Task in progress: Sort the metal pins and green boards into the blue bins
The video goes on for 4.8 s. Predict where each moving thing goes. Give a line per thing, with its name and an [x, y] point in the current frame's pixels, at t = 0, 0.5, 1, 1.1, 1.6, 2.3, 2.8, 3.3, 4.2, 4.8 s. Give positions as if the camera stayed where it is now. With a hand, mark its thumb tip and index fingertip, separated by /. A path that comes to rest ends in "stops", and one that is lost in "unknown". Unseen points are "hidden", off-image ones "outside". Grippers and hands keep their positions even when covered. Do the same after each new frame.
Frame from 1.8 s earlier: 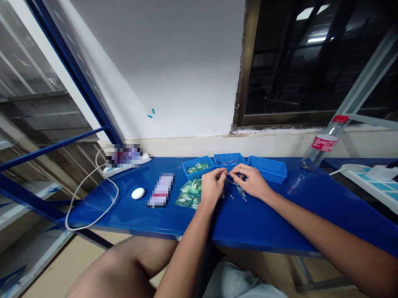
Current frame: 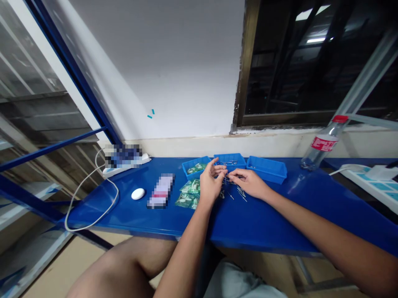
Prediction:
small bunch of metal pins: [228, 175] [236, 170] [239, 167] [237, 169] [234, 172] [228, 173] [228, 172] [227, 176] [225, 177] [229, 174]
left hand: [226, 171]/[219, 159] [228, 177]/[226, 172] [226, 183]/[228, 179] [227, 183]/[228, 180] [223, 182]/[228, 179] [226, 173]/[227, 170] [231, 174]/[225, 166] [224, 173]/[224, 168] [222, 171]/[225, 169] [228, 177]/[233, 172]
right hand: [230, 177]/[227, 179] [235, 168]/[233, 171] [237, 164]/[238, 171] [235, 167]/[237, 174] [233, 171]/[234, 177] [229, 178]/[228, 174] [229, 178]/[228, 174] [228, 182]/[228, 180] [229, 183]/[224, 184] [231, 175]/[230, 175]

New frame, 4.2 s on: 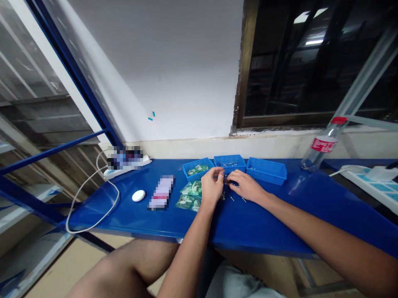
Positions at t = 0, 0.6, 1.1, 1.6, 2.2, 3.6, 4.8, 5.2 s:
small bunch of metal pins: [226, 178] [229, 175] [231, 173] [230, 176] [230, 176] [234, 176] [231, 180] [230, 175]
left hand: [222, 172]/[225, 170] [228, 178]/[233, 173] [232, 175]/[234, 176] [228, 180]/[232, 176] [230, 177]/[233, 177] [227, 178]/[228, 177] [227, 178]/[229, 179] [229, 179]/[232, 172]
right hand: [229, 184]/[225, 185] [231, 177]/[231, 176] [234, 176]/[229, 174] [231, 177]/[230, 176] [232, 179]/[230, 177] [237, 178]/[232, 177] [236, 184]/[231, 184] [235, 177]/[232, 177]

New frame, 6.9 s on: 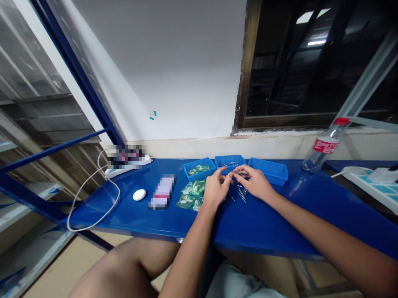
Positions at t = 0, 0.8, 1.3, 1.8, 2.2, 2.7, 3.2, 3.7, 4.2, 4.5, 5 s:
left hand: [232, 175]/[230, 169] [232, 180]/[232, 166] [229, 173]/[225, 164] [232, 181]/[232, 174] [227, 185]/[231, 182] [228, 179]/[230, 179] [230, 176]/[234, 173] [230, 181]/[229, 179] [229, 173]/[223, 168] [231, 174]/[229, 166] [233, 182]/[233, 178]
right hand: [235, 176]/[232, 173] [236, 175]/[237, 178] [235, 180]/[233, 187] [236, 170]/[234, 174] [234, 169]/[235, 176] [232, 180]/[229, 179] [233, 178]/[232, 180] [232, 178]/[232, 178] [231, 179]/[230, 183] [231, 179]/[231, 180] [234, 172]/[234, 175]

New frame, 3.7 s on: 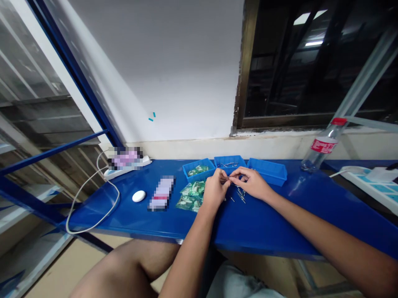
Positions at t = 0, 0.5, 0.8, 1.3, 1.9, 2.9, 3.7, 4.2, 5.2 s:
small bunch of metal pins: [229, 177] [229, 176] [231, 176] [234, 173] [235, 172] [232, 174] [234, 173] [236, 170] [238, 169]
left hand: [229, 182]/[228, 179] [228, 173]/[222, 169] [230, 175]/[228, 167] [232, 182]/[232, 179] [232, 188]/[234, 184] [228, 184]/[233, 173] [232, 186]/[232, 189] [229, 183]/[232, 182] [224, 175]/[228, 171]
right hand: [231, 178]/[231, 179] [230, 180]/[229, 184] [230, 179]/[231, 180] [233, 172]/[233, 176] [234, 171]/[233, 176] [231, 177]/[232, 179] [232, 173]/[233, 176] [235, 169]/[235, 173] [237, 165]/[237, 172]

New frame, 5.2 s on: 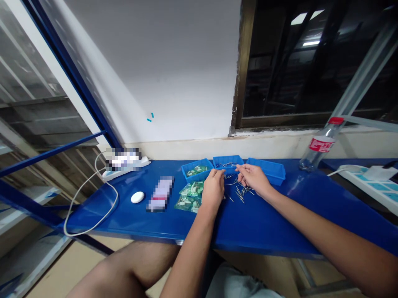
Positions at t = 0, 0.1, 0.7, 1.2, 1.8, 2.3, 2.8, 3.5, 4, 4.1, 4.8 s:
small bunch of metal pins: [237, 169] [234, 171] [230, 177] [231, 174] [229, 178] [230, 176] [236, 169] [236, 169] [231, 174] stops
left hand: [223, 175]/[227, 171] [224, 175]/[228, 172] [227, 179]/[232, 171] [232, 177]/[231, 171] [229, 183]/[227, 165] [228, 174]/[224, 162] [232, 182]/[233, 178] [231, 188]/[235, 189] [226, 180]/[231, 178] [226, 179]/[230, 177] [229, 178]/[229, 171]
right hand: [236, 164]/[236, 171] [233, 170]/[233, 173] [233, 181]/[232, 180] [234, 177]/[232, 175] [231, 179]/[231, 182] [232, 176]/[231, 183] [234, 169]/[233, 173] [233, 169]/[233, 175] [232, 176]/[231, 177] [231, 177]/[230, 177] [231, 179]/[232, 177]

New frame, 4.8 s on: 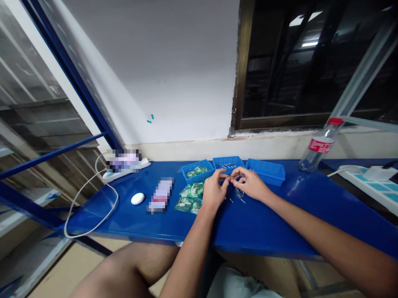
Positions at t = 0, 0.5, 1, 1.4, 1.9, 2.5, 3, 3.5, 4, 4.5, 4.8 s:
small bunch of metal pins: [229, 176] [230, 176] [230, 179] [231, 176] [228, 178] [229, 176] [231, 176] [235, 168] [228, 178] stops
right hand: [231, 180]/[232, 178] [232, 177]/[231, 175] [233, 184]/[232, 182] [235, 179]/[231, 177] [230, 182]/[229, 182] [231, 179]/[230, 185] [230, 179]/[230, 181] [235, 167]/[232, 172] [230, 182]/[224, 183] [232, 180]/[227, 180] [231, 177]/[230, 177]

